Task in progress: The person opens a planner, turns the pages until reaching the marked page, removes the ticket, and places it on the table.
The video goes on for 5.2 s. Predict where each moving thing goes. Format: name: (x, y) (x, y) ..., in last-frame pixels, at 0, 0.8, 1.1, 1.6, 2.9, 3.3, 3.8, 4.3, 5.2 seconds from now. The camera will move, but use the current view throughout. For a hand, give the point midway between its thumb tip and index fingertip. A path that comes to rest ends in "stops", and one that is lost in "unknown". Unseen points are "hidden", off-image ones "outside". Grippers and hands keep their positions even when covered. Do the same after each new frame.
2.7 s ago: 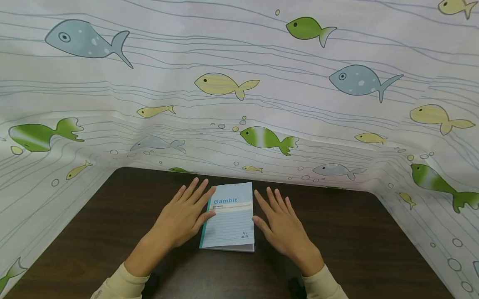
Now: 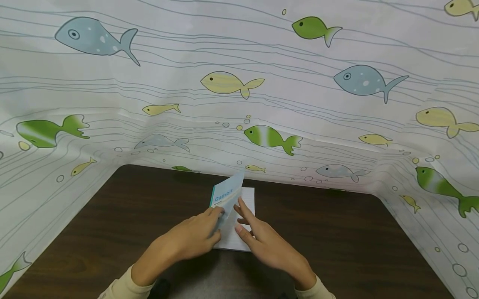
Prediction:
light blue notebook: (231, 218) (231, 218) (231, 218) (225, 220) (208, 214) stops
left hand: (217, 223) (220, 231) (219, 232) (198, 230) (147, 230) (148, 230) stops
right hand: (233, 213) (242, 216) (233, 204) (205, 189) (176, 222) (178, 229) (203, 211) (235, 200) (240, 197)

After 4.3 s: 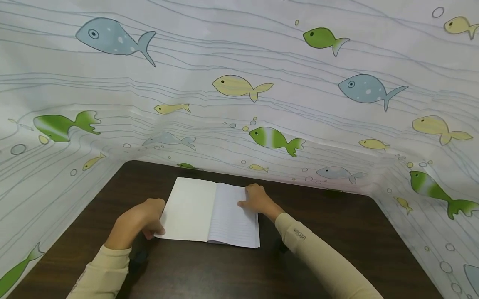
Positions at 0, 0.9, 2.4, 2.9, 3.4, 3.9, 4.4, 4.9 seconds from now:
right hand: (238, 198) (243, 195) (247, 202) (248, 201) (248, 195) (244, 187) (235, 182) (221, 180)

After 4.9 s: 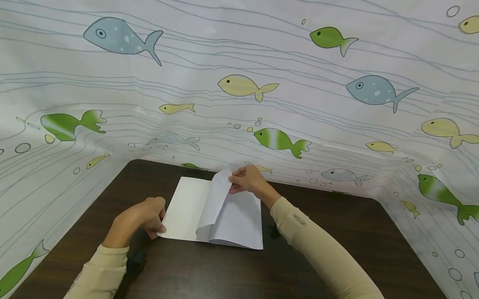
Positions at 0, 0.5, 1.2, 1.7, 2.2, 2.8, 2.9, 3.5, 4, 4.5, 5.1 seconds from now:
right hand: (225, 180) (216, 176) (201, 174) (190, 181) (186, 187) (178, 190) (175, 190) (167, 205) (168, 203) (165, 205) (179, 198)

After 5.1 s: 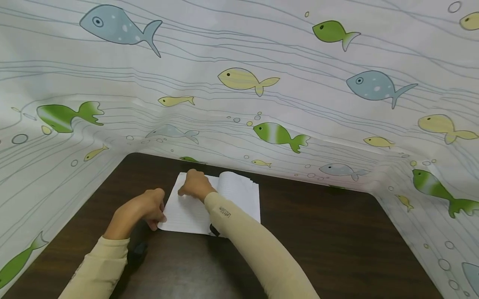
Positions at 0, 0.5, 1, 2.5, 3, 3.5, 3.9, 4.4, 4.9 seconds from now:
right hand: (178, 192) (195, 177) (215, 171) (236, 187) (237, 188) (245, 187) (249, 187) (250, 187) (251, 181)

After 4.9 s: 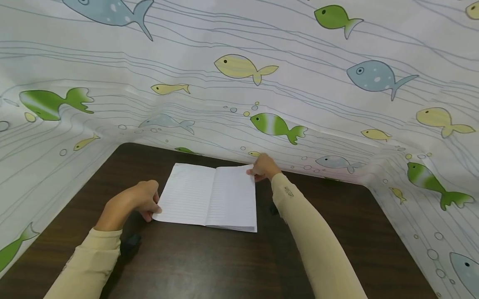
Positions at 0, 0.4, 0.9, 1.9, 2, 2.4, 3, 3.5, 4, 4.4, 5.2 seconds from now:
right hand: (247, 173) (245, 168) (238, 159) (197, 149) (194, 149) (184, 154) (176, 167) (173, 173) (165, 180) stops

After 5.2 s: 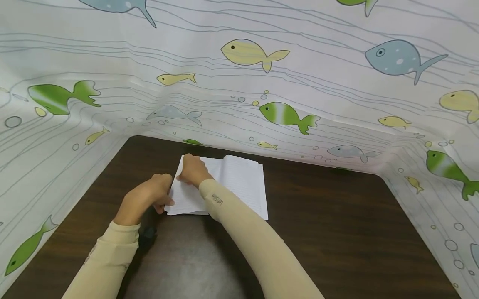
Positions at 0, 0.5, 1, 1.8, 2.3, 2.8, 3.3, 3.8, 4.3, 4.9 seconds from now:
right hand: (175, 175) (189, 173) (215, 160) (242, 161) (250, 164) (251, 165) (251, 167) (255, 167) (260, 162) (252, 155)

